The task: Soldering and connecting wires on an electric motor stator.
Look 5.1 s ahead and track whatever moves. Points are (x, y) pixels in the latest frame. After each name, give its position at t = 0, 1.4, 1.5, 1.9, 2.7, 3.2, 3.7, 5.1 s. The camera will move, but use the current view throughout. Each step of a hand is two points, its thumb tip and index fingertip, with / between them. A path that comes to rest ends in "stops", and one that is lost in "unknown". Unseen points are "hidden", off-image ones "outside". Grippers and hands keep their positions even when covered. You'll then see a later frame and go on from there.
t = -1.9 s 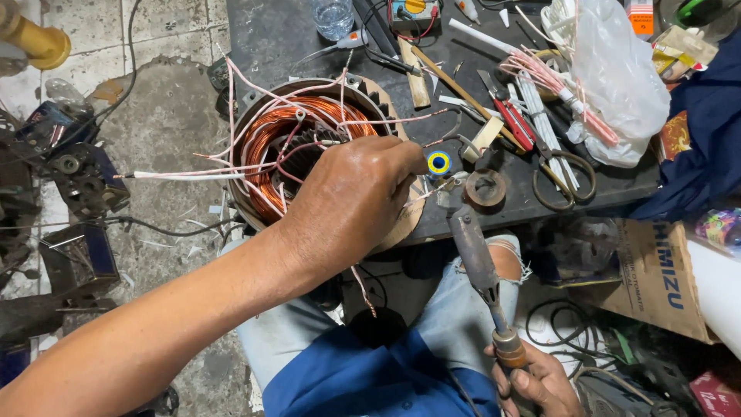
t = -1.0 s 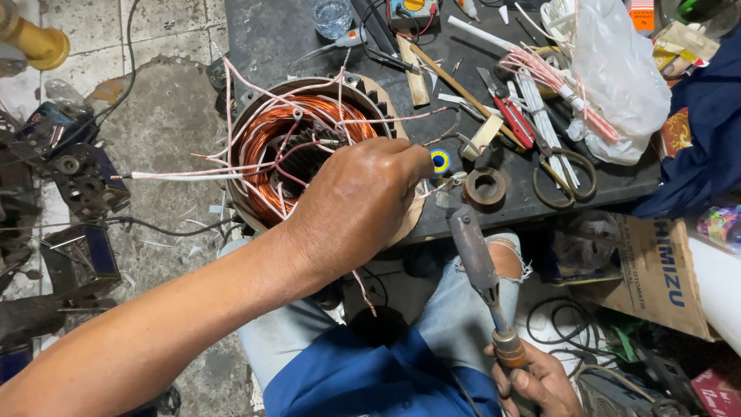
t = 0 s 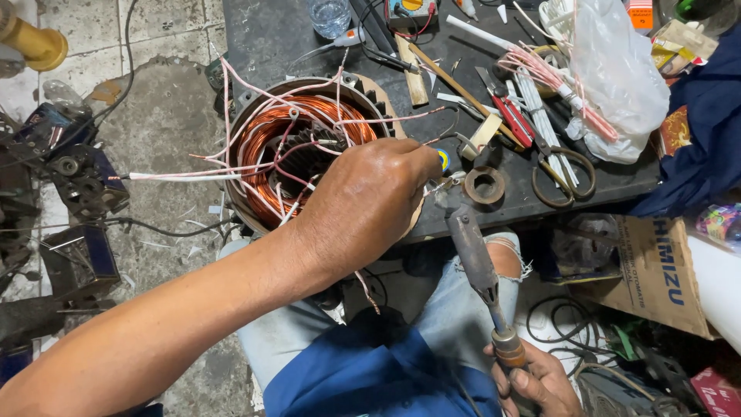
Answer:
large soldering iron with wooden handle: (487, 290) (485, 289) (485, 289) (485, 289) (485, 289) (485, 289) (486, 290) (546, 283)
thin silver solder wire: hidden hidden hidden hidden hidden hidden (428, 183) (332, 329)
left hand: (407, 180)/(416, 187) (407, 181)/(421, 187) (409, 181)/(423, 187) (407, 182)/(421, 187) (404, 187)/(417, 190) (405, 191)/(415, 194) (396, 174)/(413, 177) (311, 334)/(320, 326)
right hand: (515, 368)/(484, 350) (515, 368)/(484, 350) (514, 368)/(483, 350) (515, 368)/(484, 351) (516, 367)/(484, 350) (515, 367)/(484, 349) (514, 363)/(483, 348) (562, 366)/(577, 331)

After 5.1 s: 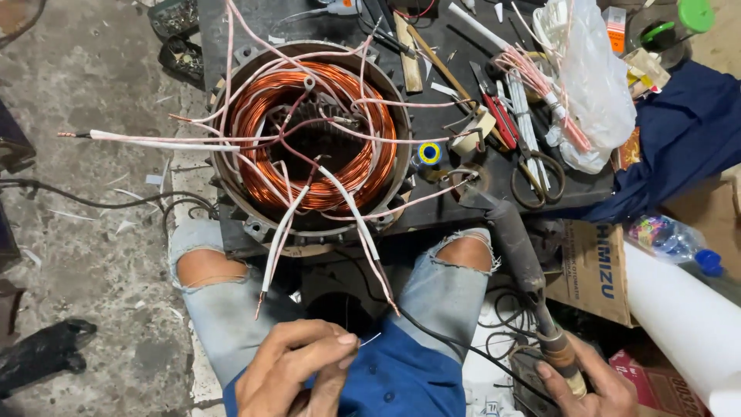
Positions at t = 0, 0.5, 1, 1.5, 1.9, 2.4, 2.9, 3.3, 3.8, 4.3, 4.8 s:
large soldering iron with wooden handle: (533, 285) (532, 282) (539, 278) (521, 297) (487, 298) (482, 289) (482, 288) (484, 284) (486, 281) (506, 301) (524, 293)
thin silver solder wire: (368, 341) (371, 327) (363, 356) (364, 336) (369, 322) (367, 322) (365, 320) (372, 317) (372, 315) (383, 301) (450, 177)
left hand: (343, 345)/(356, 337) (360, 331)/(355, 332) (338, 348)/(333, 348) (339, 323)/(325, 321) (344, 318)/(332, 317) (349, 317)/(338, 322) (345, 314)/(334, 315) (350, 313)/(338, 314) (351, 312)/(339, 313) (366, 291)/(359, 293) (413, 174)/(419, 179)
right hand: (545, 362)/(559, 330) (547, 359)/(560, 326) (553, 354)/(570, 322) (540, 374)/(536, 347) (517, 376)/(493, 360) (513, 364)/(494, 367) (513, 362)/(487, 342) (514, 359)/(489, 348) (519, 351)/(484, 335) (520, 371)/(510, 347) (538, 373)/(548, 345)

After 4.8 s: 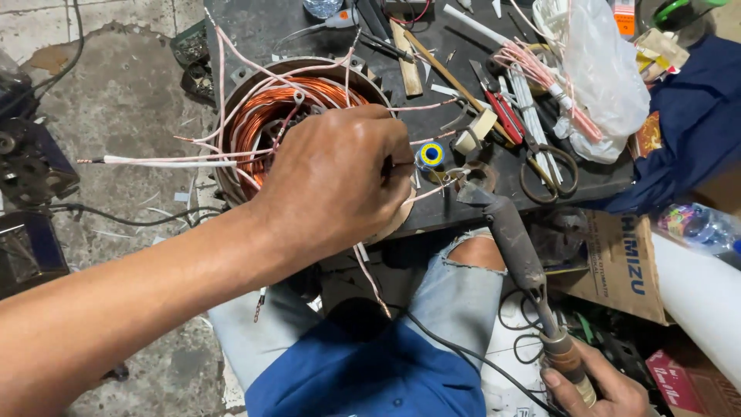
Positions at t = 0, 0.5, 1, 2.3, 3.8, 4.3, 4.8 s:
large soldering iron with wooden handle: (534, 287) (538, 291) (536, 287) (538, 286) (503, 293) (494, 288) (493, 288)
thin silver solder wire: (426, 169) hidden hidden hidden (437, 167) (416, 182) (415, 182)
left hand: (390, 169)/(397, 173) (413, 158)/(410, 171) (415, 159)/(419, 171) (413, 164)/(420, 175) (401, 161)/(392, 174) (374, 179)/(370, 190) (375, 184)/(372, 190)
right hand: (552, 369)/(562, 340) (558, 373)/(561, 325) (560, 366)/(572, 323) (562, 363)/(573, 324) (533, 365)/(508, 358) (526, 365)/(502, 358) (527, 369)/(500, 355)

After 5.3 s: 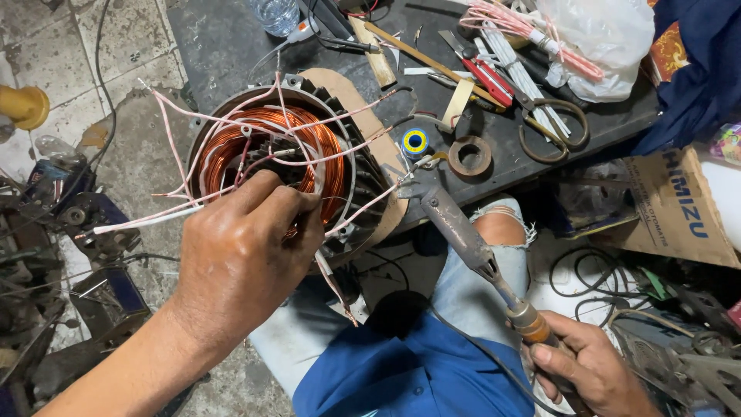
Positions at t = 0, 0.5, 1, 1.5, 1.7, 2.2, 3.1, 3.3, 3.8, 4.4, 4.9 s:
large soldering iron with wooden handle: (490, 270) (499, 267) (534, 265) (531, 256) (547, 250) (525, 275) (490, 266) (522, 274) (525, 268) (506, 262) (520, 287)
thin silver solder wire: (348, 191) (304, 260) (272, 312) (266, 306) (271, 306) (294, 306) (313, 302) (315, 373) (452, 365) (372, 355) (306, 347)
left hand: (307, 199)/(302, 212) (269, 268)/(276, 275) (251, 309)/(236, 319) (249, 302)/(237, 313) (253, 306)/(241, 315) (270, 301)/(264, 310) (293, 306)/(286, 313) (290, 358)/(281, 357) (435, 362)/(434, 365) (423, 385)/(421, 379) (368, 408)/(361, 412)
right hand: (532, 346)/(516, 348) (536, 342)/(519, 325) (566, 351)/(565, 314) (561, 343)/(565, 307) (570, 339)/(577, 305) (560, 360)/(553, 329) (532, 346)/(516, 319) (549, 351)/(541, 329) (487, 361)/(504, 322) (474, 353)/(490, 320) (495, 376)/(516, 352)

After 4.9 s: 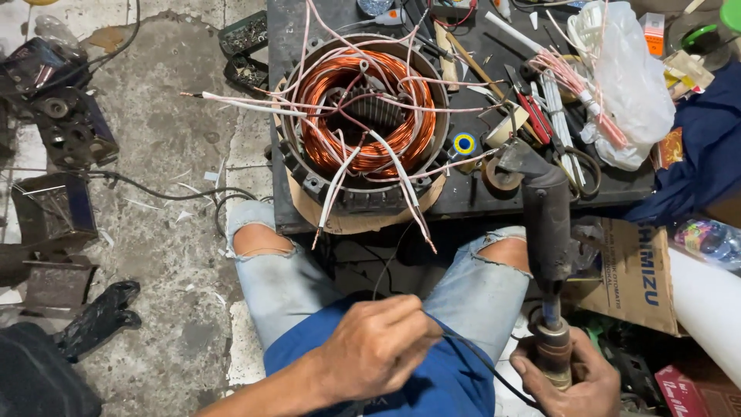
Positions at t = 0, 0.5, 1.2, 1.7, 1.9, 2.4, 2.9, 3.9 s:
large soldering iron with wooden handle: (551, 284) (612, 280) (599, 263) (562, 242) (552, 236) (546, 232) stops
thin silver solder wire: (386, 269) (414, 306) (505, 77) (478, 103) stops
left hand: (436, 333)/(428, 335) (390, 308)/(389, 300) (468, 92)/(462, 99) (437, 92)/(439, 92) (437, 95)/(443, 90) (438, 98)/(443, 96) (441, 97)/(448, 96) (445, 99)/(451, 97)
right hand: (510, 355)/(531, 339) (559, 352)/(577, 339) (573, 338)/(585, 320) (561, 320)/(583, 295) (555, 314)/(579, 286) (552, 310)/(575, 284) (552, 309)/(577, 284) (555, 307)/(579, 278)

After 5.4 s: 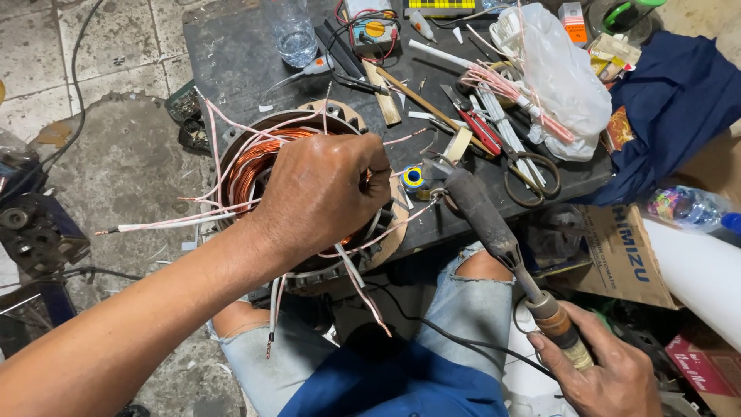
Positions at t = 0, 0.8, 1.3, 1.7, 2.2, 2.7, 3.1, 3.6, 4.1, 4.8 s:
left hand: (368, 176)/(373, 177) (374, 175)/(379, 175) (381, 174)/(383, 175) (385, 172)/(384, 173) (387, 172)/(388, 171) (390, 169)/(391, 169) (395, 169)/(393, 167) (389, 170)/(394, 168) (395, 171)/(392, 169) (386, 178)/(388, 172)

